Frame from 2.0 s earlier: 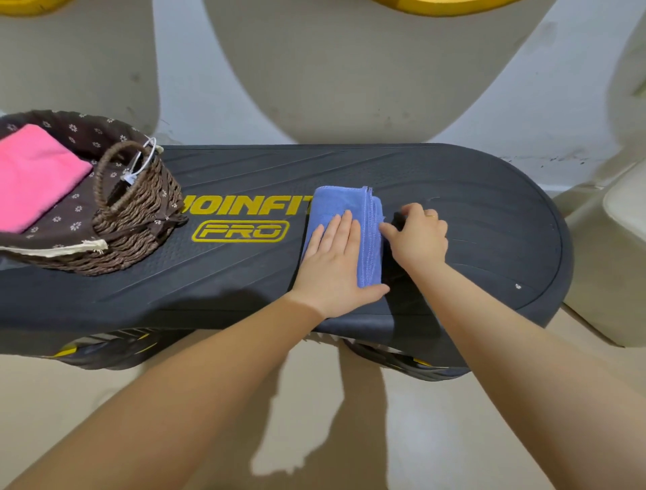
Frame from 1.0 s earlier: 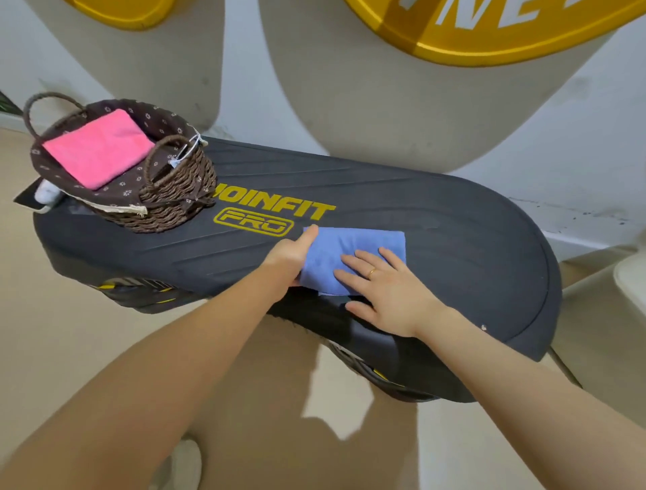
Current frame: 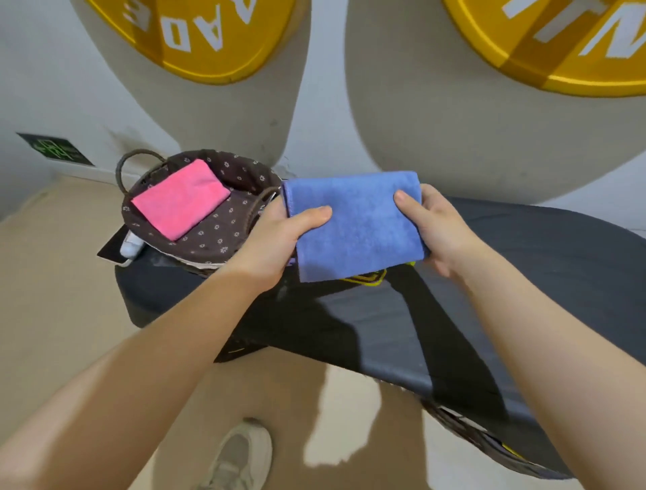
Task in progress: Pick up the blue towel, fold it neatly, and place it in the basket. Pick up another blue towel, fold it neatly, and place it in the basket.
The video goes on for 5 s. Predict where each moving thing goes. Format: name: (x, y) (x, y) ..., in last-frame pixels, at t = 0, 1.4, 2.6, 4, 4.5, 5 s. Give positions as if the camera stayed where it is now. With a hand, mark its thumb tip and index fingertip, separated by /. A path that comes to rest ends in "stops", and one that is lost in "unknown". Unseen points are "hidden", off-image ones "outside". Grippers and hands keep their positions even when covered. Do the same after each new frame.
blue towel: (354, 224) (180, 195) (191, 201) stops
left hand: (329, 210)/(334, 190) (196, 226)/(196, 234) (306, 148)/(312, 159) unknown
right hand: (394, 193)/(391, 193) (227, 206)/(227, 205) (406, 196)/(398, 200) unknown

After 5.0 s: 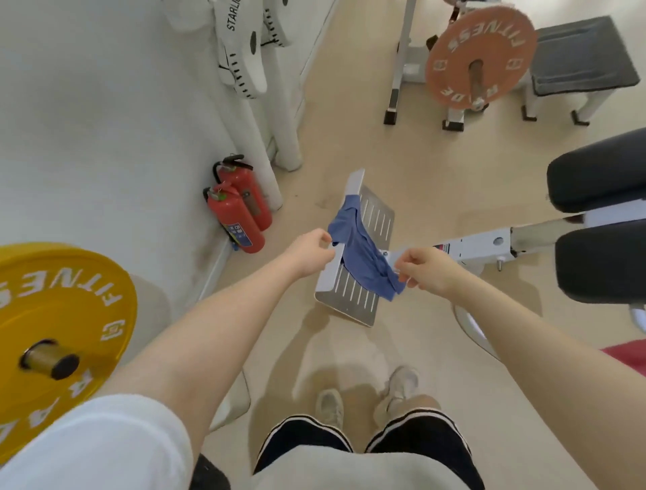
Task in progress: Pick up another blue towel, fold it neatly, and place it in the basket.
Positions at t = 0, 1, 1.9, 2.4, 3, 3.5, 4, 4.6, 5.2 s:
blue towel: (362, 253) (356, 242) (347, 182) (338, 219) (279, 432) outside outside outside outside
left hand: (330, 251)/(330, 239) (334, 207)/(336, 206) (336, 135)/(334, 135) (316, 161)/(315, 160) outside outside outside outside outside
right hand: (404, 263)/(399, 274) (357, 197)/(358, 198) (339, 144)/(340, 140) (321, 161)/(317, 164) (256, 456)/(253, 464) outside outside outside outside

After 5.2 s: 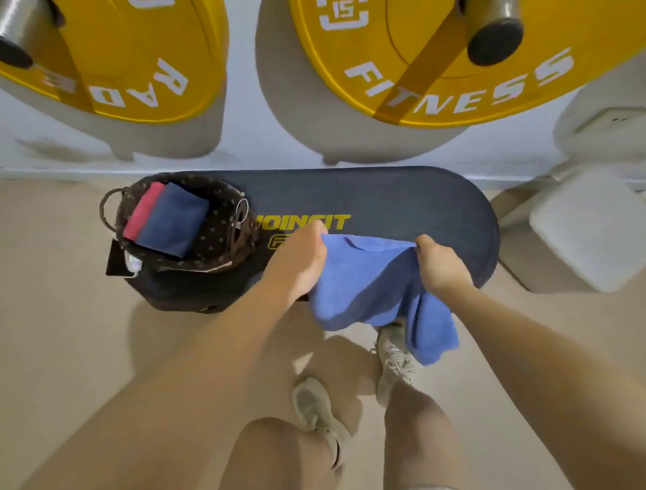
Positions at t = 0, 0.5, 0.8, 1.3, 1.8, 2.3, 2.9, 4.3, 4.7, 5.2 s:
blue towel: (380, 288) (357, 258) (359, 260) (367, 261) (390, 254) (395, 244) (374, 250) (353, 256) (359, 255) (362, 253)
left hand: (309, 237)/(318, 242) (304, 221)/(312, 206) (377, 220)/(391, 199) (369, 201)/(376, 200) (374, 195)/(380, 194) (341, 209)/(344, 201) (318, 254)/(304, 256) (340, 239)/(340, 237) (349, 202)/(354, 194) (381, 215)/(388, 201)
right hand: (424, 251)/(423, 254) (387, 204)/(392, 207) (388, 211)/(391, 211) (435, 250)/(433, 248) (486, 216)/(475, 205) (384, 205)/(373, 199) (311, 205)/(304, 205) (361, 214)/(356, 206) (415, 198)/(410, 197) (443, 224)/(450, 205)

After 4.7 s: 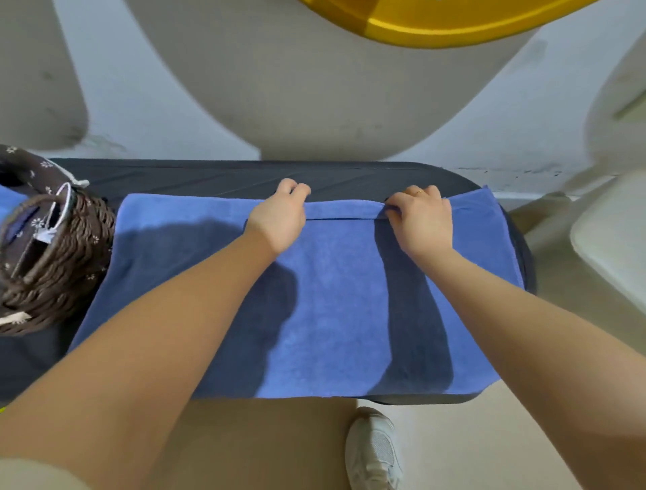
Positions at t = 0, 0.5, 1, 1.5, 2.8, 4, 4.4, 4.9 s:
blue towel: (308, 298) (313, 295) (344, 262) (365, 277) (285, 299) (288, 296) (277, 293) (250, 313)
left hand: (291, 207)/(301, 196) (345, 229)/(355, 206) (482, 253)/(530, 251) (498, 223)/(506, 224) (193, 243)/(185, 252) (172, 198)/(166, 206) (176, 250)/(163, 252) (189, 358)/(197, 359)
right hand: (399, 201)/(391, 202) (448, 243)/(456, 213) (527, 338)/(533, 346) (532, 328)/(541, 337) (232, 262)/(234, 279) (351, 174)/(355, 177) (361, 234)/(373, 221) (383, 338)/(393, 324)

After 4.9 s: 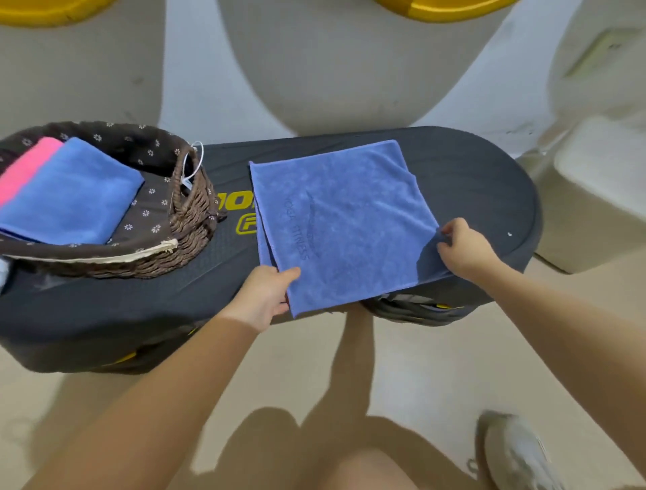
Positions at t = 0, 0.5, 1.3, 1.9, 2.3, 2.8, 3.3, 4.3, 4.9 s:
blue towel: (343, 227) (341, 225) (351, 233) (357, 242) stops
left hand: (301, 269)/(304, 272) (273, 281)/(264, 287) (284, 297)/(284, 310) (279, 264)/(270, 265) (279, 258)/(269, 266) (271, 263)/(268, 275) (308, 248)/(304, 221) (288, 324)/(256, 281) (316, 307)/(315, 300)
right hand: (443, 239)/(445, 232) (425, 287)/(429, 258) (463, 285)/(473, 288) (345, 234)/(341, 236) (286, 217)/(274, 214) (283, 220)/(272, 217) (398, 221)/(403, 203) (451, 286)/(454, 251) (437, 296)/(434, 295)

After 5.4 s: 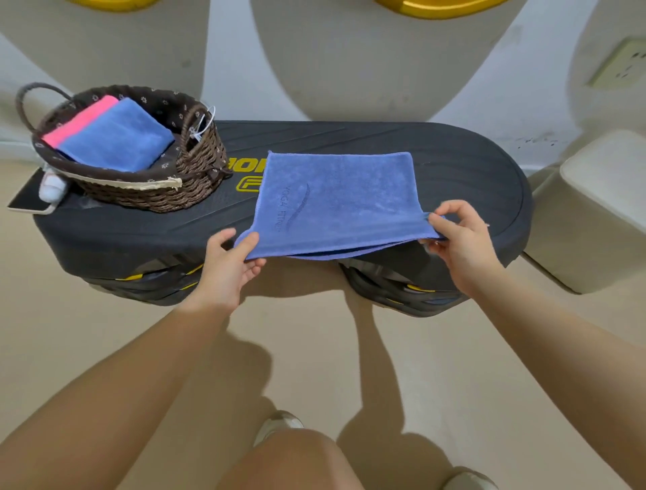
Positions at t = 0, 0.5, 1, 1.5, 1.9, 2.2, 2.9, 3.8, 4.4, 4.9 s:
blue towel: (340, 205) (338, 202) (338, 230) (338, 225) (340, 221) (342, 220) (340, 218) (334, 212) (308, 208) (307, 212)
left hand: (256, 235)/(247, 231) (251, 239)/(260, 234) (258, 214)/(271, 214) (253, 184)/(256, 204) (265, 173)/(261, 187) (279, 182)/(260, 162) (316, 214)/(294, 183) (390, 224)/(386, 194) (312, 203)/(324, 201) (280, 206)/(267, 192)
right hand: (427, 218)/(436, 215) (423, 215)/(424, 219) (425, 215)/(429, 226) (413, 190)/(423, 195) (417, 190)/(422, 195) (425, 187)/(429, 188) (396, 214)/(412, 192) (401, 208)/(399, 209) (315, 210)/(316, 211) (304, 215)/(320, 183)

